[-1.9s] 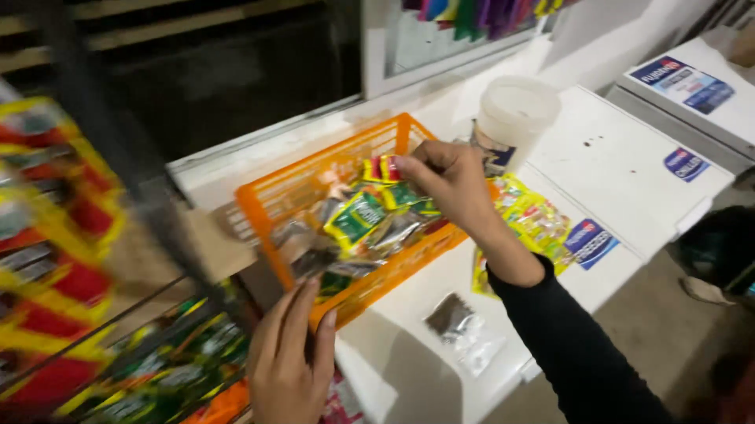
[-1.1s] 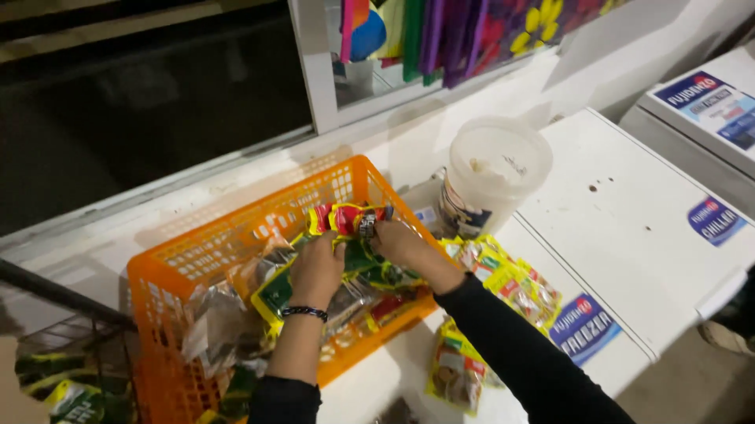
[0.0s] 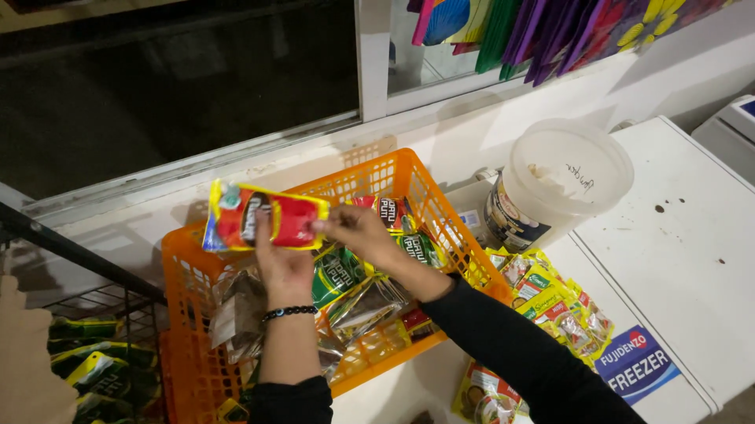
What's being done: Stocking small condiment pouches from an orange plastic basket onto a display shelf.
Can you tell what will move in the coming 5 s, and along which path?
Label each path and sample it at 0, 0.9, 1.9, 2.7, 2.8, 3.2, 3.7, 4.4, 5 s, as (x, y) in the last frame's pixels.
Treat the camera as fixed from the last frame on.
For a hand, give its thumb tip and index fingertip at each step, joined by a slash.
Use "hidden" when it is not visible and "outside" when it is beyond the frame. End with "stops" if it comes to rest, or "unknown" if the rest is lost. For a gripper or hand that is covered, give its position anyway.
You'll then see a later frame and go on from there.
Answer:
red Datu Puti pouch: (265, 219) (355, 295) outside outside outside outside outside hidden hidden
left hand: (255, 218)/(269, 204) (337, 276)/(334, 262) outside outside outside (23, 202)/(33, 164) outside (341, 270)/(334, 272) (368, 216)/(362, 215)
right hand: (319, 229)/(325, 229) (331, 260)/(326, 240) outside outside outside outside unknown

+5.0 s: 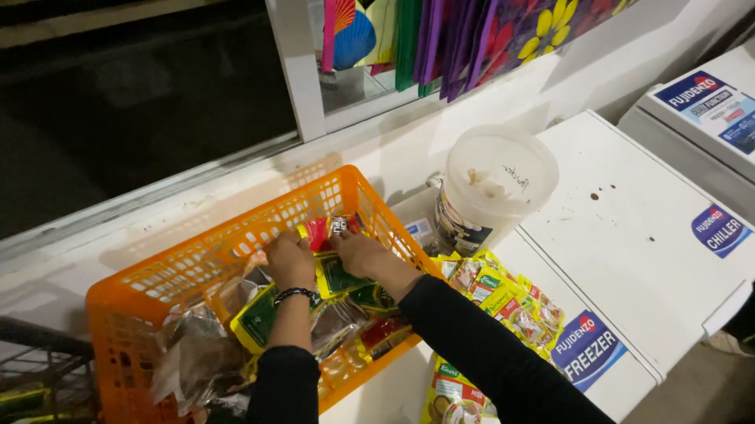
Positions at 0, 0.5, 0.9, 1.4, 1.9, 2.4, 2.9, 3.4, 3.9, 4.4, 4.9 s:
red Datu Puti pouch: (329, 231) (274, 267) outside hidden outside outside outside outside hidden hidden hidden
green Datu Puti pouch: (340, 273) (340, 273) (340, 273) (340, 273) (340, 273) (340, 273) (340, 273) (340, 273) (332, 287) (273, 257) (288, 247)
left hand: (304, 241)/(297, 240) (246, 305)/(235, 291) outside unknown
right hand: (347, 257)/(336, 239) (296, 230)/(290, 244) outside unknown

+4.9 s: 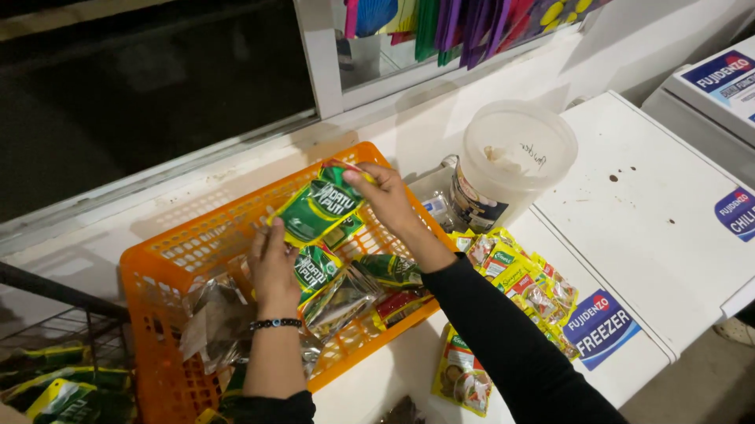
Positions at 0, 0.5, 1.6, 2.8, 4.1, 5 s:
green Datu Puti pouch: (319, 210) (315, 216) (306, 279) (316, 256) (246, 391) outside
green Datu Puti pouch: (310, 271) (310, 271) (292, 309) (317, 287) (200, 353) hidden
left hand: (274, 224)/(278, 222) (260, 221)/(265, 229) (273, 278)/(255, 288) (282, 259)/(277, 260) (293, 399)/(243, 338) unknown
right hand: (348, 175)/(341, 178) (349, 173)/(357, 187) (332, 271)/(335, 259) (344, 243)/(350, 239) (188, 384)/(183, 348) unknown

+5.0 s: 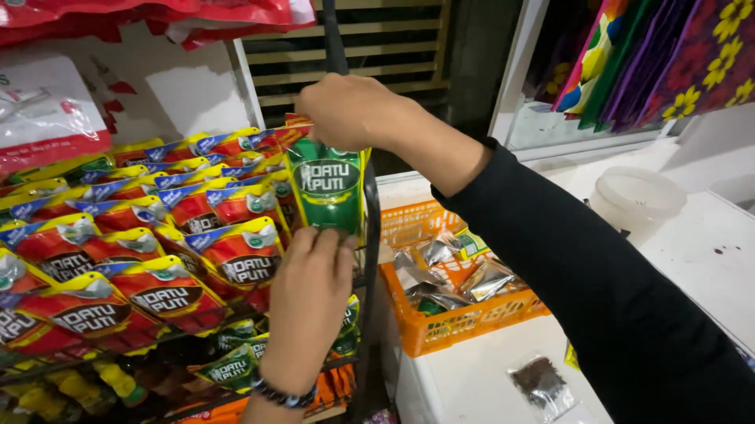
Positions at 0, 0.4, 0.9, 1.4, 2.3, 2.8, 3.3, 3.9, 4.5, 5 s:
green Datu Puti pouch: (327, 185) (321, 210) (326, 207) (323, 211) hidden hidden hidden hidden hidden hidden
green and pale yellow pouch: (470, 244) (470, 244) (470, 244) (470, 244) (470, 244) (457, 255) (468, 236) (492, 256) (495, 256) (495, 250)
green and pale yellow pouch: (542, 262) (542, 262) (542, 262) (542, 262) (542, 262) (542, 262) (542, 262) (555, 268) (504, 244) (505, 237)
left hand: (347, 243)/(337, 238) (346, 233)/(341, 241) (360, 222)/(354, 238) (353, 242)/(339, 254) (494, 264)/(482, 258) (483, 266)/(469, 240) (499, 247)/(477, 220) (544, 261)/(545, 245) (505, 231)/(499, 234) (502, 224)/(492, 228)
right hand: (315, 142)/(317, 125) (319, 175)/(307, 169) (327, 172)/(316, 170) (333, 176)/(316, 165) (508, 258)/(504, 250) (480, 239)/(483, 235) (481, 220)/(480, 212) (513, 224)/(511, 217) (505, 219)/(502, 216) (514, 224)/(510, 217)

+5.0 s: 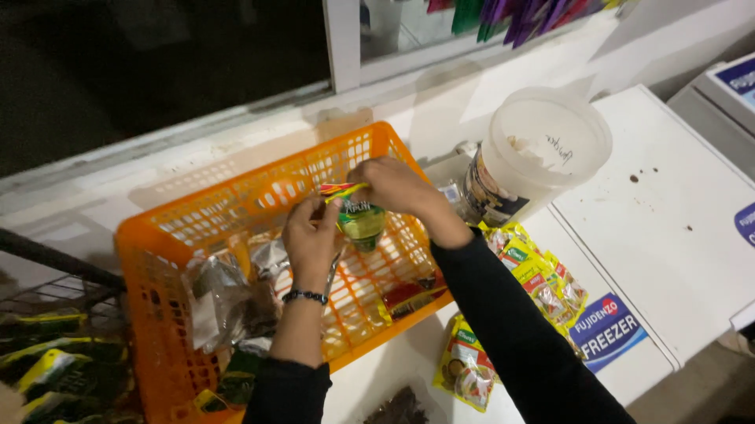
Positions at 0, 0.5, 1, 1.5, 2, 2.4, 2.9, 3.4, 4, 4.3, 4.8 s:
green and pale yellow pouch: (357, 217) (365, 381) hidden hidden outside outside outside outside outside outside hidden
green and pale yellow pouch: (348, 219) (332, 346) hidden hidden hidden hidden hidden hidden hidden hidden hidden
left hand: (338, 202)/(330, 206) (344, 373)/(339, 296) unknown
right hand: (358, 200)/(354, 187) (334, 337)/(333, 295) unknown

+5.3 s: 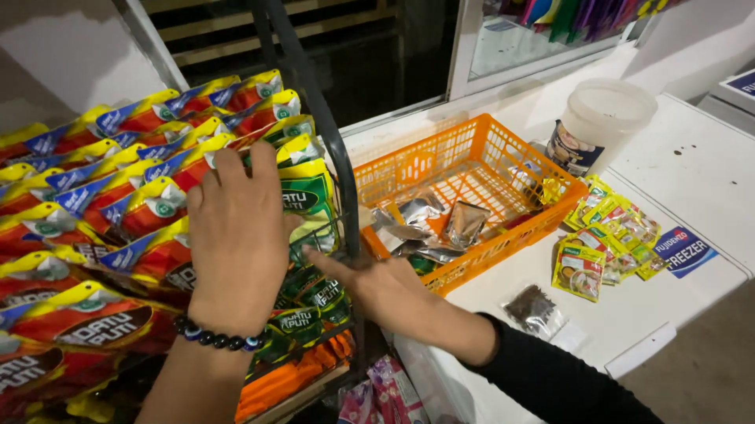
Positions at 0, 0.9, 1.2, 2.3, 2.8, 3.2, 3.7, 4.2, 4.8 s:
red and pale yellow pouch: (519, 220) (519, 220) (519, 220) (512, 237) (451, 163) (475, 165) (466, 164) (461, 159) (476, 150)
left hand: (293, 218)/(262, 171) (310, 202)/(286, 168) (439, 296)/(431, 282) (502, 243)/(503, 240) (447, 178)/(447, 174) (457, 155)/(458, 161) (455, 162)/(455, 163) (433, 160)/(440, 155) (472, 151)/(473, 149)
right hand: (358, 292)/(307, 248) (377, 287)/(365, 258) (414, 329)/(408, 314) (505, 190)/(501, 190) (481, 135)/(471, 144) (470, 157)/(466, 163) (475, 143)/(471, 138) (483, 158)/(474, 146) (494, 143)/(483, 151)

